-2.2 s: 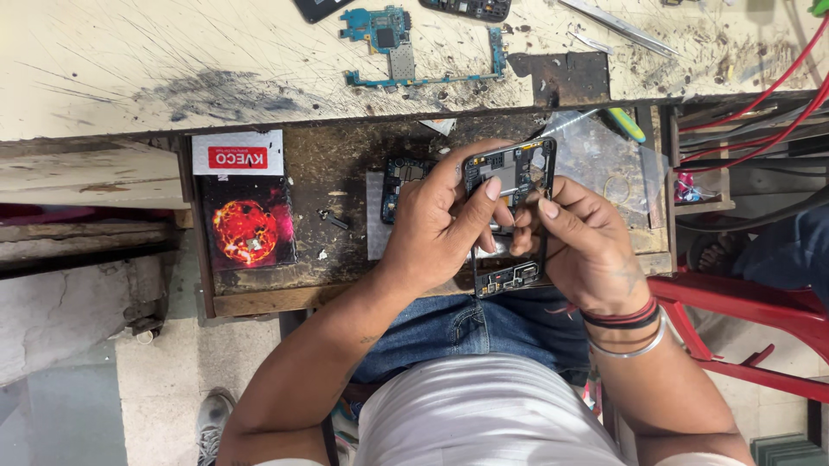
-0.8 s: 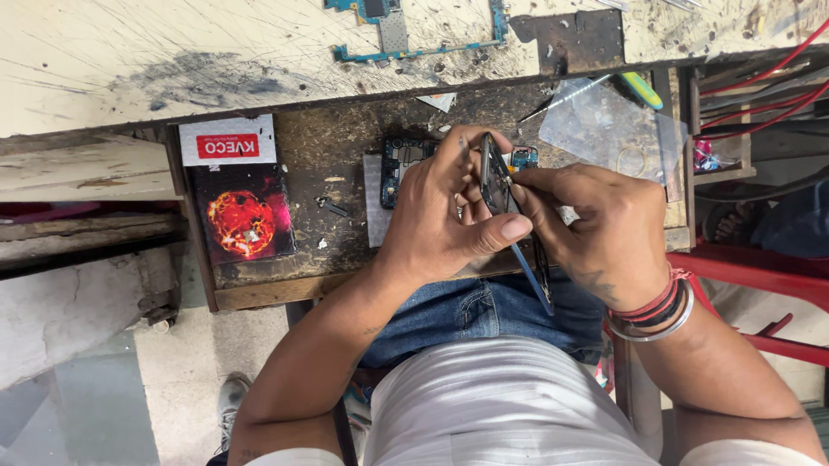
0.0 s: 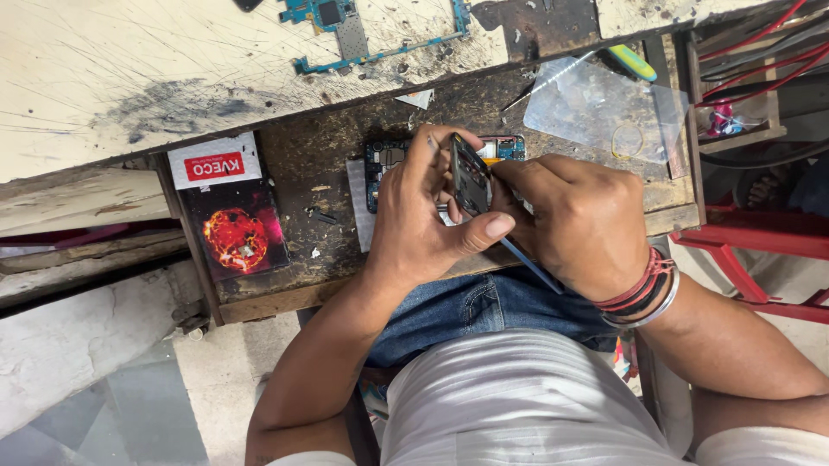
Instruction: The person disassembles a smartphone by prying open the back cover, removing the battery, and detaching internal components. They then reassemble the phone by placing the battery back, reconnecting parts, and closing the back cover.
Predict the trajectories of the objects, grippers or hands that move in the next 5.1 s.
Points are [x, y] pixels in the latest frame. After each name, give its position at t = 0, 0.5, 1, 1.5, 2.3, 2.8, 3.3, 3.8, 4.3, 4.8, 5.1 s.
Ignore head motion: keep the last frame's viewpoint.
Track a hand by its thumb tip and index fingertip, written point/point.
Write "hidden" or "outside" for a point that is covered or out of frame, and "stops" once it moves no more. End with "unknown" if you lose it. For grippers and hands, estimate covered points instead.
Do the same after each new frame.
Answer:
left hand: [511, 222]/[472, 147] [494, 209]/[470, 146] [487, 203]/[469, 147] [488, 219]/[477, 148] [496, 231]/[489, 150] [503, 224]/[479, 144] [500, 224]/[480, 141] [492, 180]/[428, 93] [496, 174]/[498, 157] [502, 172]/[504, 160] [499, 177]/[501, 164]
right hand: [498, 200]/[499, 169] [509, 175]/[511, 170] [575, 148]/[590, 139] [590, 139]/[596, 127] [502, 206]/[506, 192] [504, 181]/[517, 167] [505, 188]/[511, 169] [528, 176]/[535, 159] [524, 182]/[532, 171] [527, 190]/[534, 171] [526, 197]/[528, 175]

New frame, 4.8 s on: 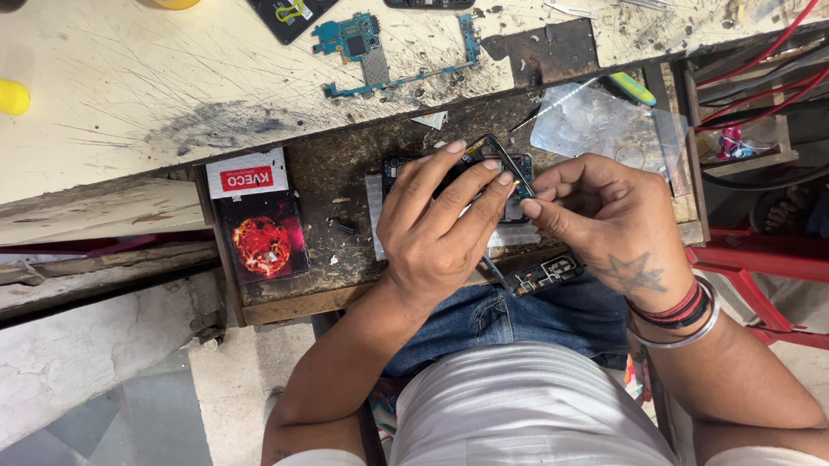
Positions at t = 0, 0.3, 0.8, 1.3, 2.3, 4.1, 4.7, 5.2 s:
black phone mid-frame: [510, 217] [505, 220] [514, 215] [506, 218] [505, 218] outside [605, 14] [605, 14]
tiny gold flex connector: hidden hidden hidden hidden hidden [469, 174] [498, 216] [464, 212]
left hand: [506, 189]/[508, 177] [503, 193]/[505, 182] [503, 195]/[506, 186] [502, 189]/[499, 178] [494, 185]/[494, 178] [465, 181]/[432, 167] [486, 219]/[471, 179] [411, 184]/[393, 155]
right hand: [532, 207]/[538, 189] [530, 213]/[533, 193] [542, 204]/[538, 188] [537, 197]/[530, 188] [536, 197]/[530, 189] outside [521, 214]/[520, 202] [475, 216]/[486, 206]

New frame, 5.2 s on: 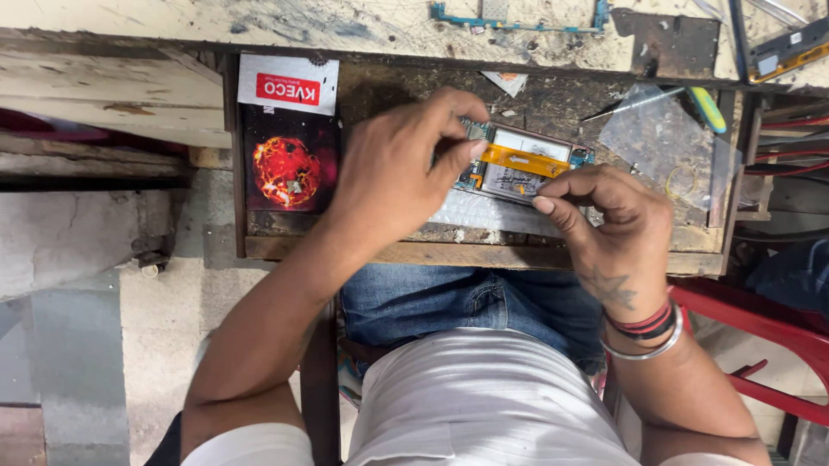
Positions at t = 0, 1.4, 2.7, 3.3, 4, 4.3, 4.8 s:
opened phone body with orange flex cable: [516, 162] [514, 162] [516, 155] [523, 151] [540, 179] [528, 177] [535, 172]
tiny gold flex connector: [525, 192] [482, 194] hidden hidden hidden hidden hidden
left hand: [486, 147]/[478, 109] [475, 181]/[464, 132] [480, 174]/[475, 133] [489, 157]/[502, 135] [515, 186]/[522, 161] stops
right hand: [535, 198]/[551, 191] [484, 206]/[499, 198] [521, 208]/[516, 169] [560, 169]/[555, 145] [561, 202]/[567, 164] [546, 189]/[543, 169] [561, 177]/[542, 151]

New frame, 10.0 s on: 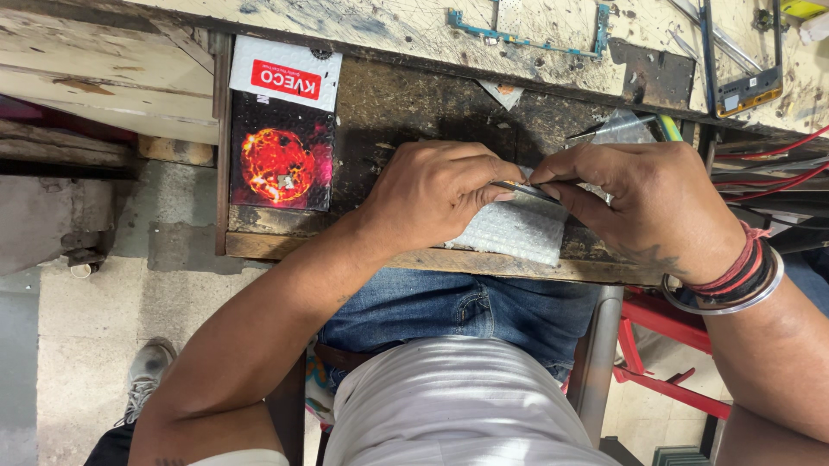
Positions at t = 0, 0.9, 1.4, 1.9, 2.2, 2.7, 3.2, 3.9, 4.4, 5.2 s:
right hand: [557, 196]/[545, 172] [558, 194]/[547, 173] [557, 195]/[546, 174] [557, 197]/[545, 173] [559, 196]/[548, 175] [553, 189]/[548, 169] [559, 191]/[553, 164] [551, 188]/[553, 171] [552, 178]/[553, 170] [550, 187]/[555, 175]

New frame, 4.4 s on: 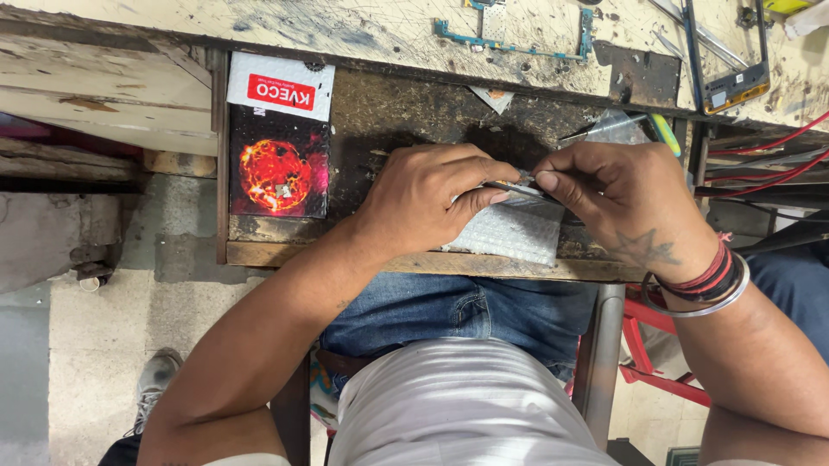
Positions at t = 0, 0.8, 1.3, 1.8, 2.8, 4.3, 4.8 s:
opened phone body with orange flex cable: [521, 189] [521, 190] [521, 190] [521, 191] [529, 183] [516, 191] [513, 209]
left hand: [508, 200]/[514, 176] [510, 201]/[519, 175] [508, 201]/[521, 174] [507, 199]/[517, 172] [500, 185]/[511, 164] [482, 199]/[496, 182] [483, 214]/[490, 199]
right hand: [544, 179]/[545, 172] [542, 188]/[547, 176] [545, 202]/[548, 177] [541, 207]/[550, 182] [546, 200]/[566, 180] outside unknown

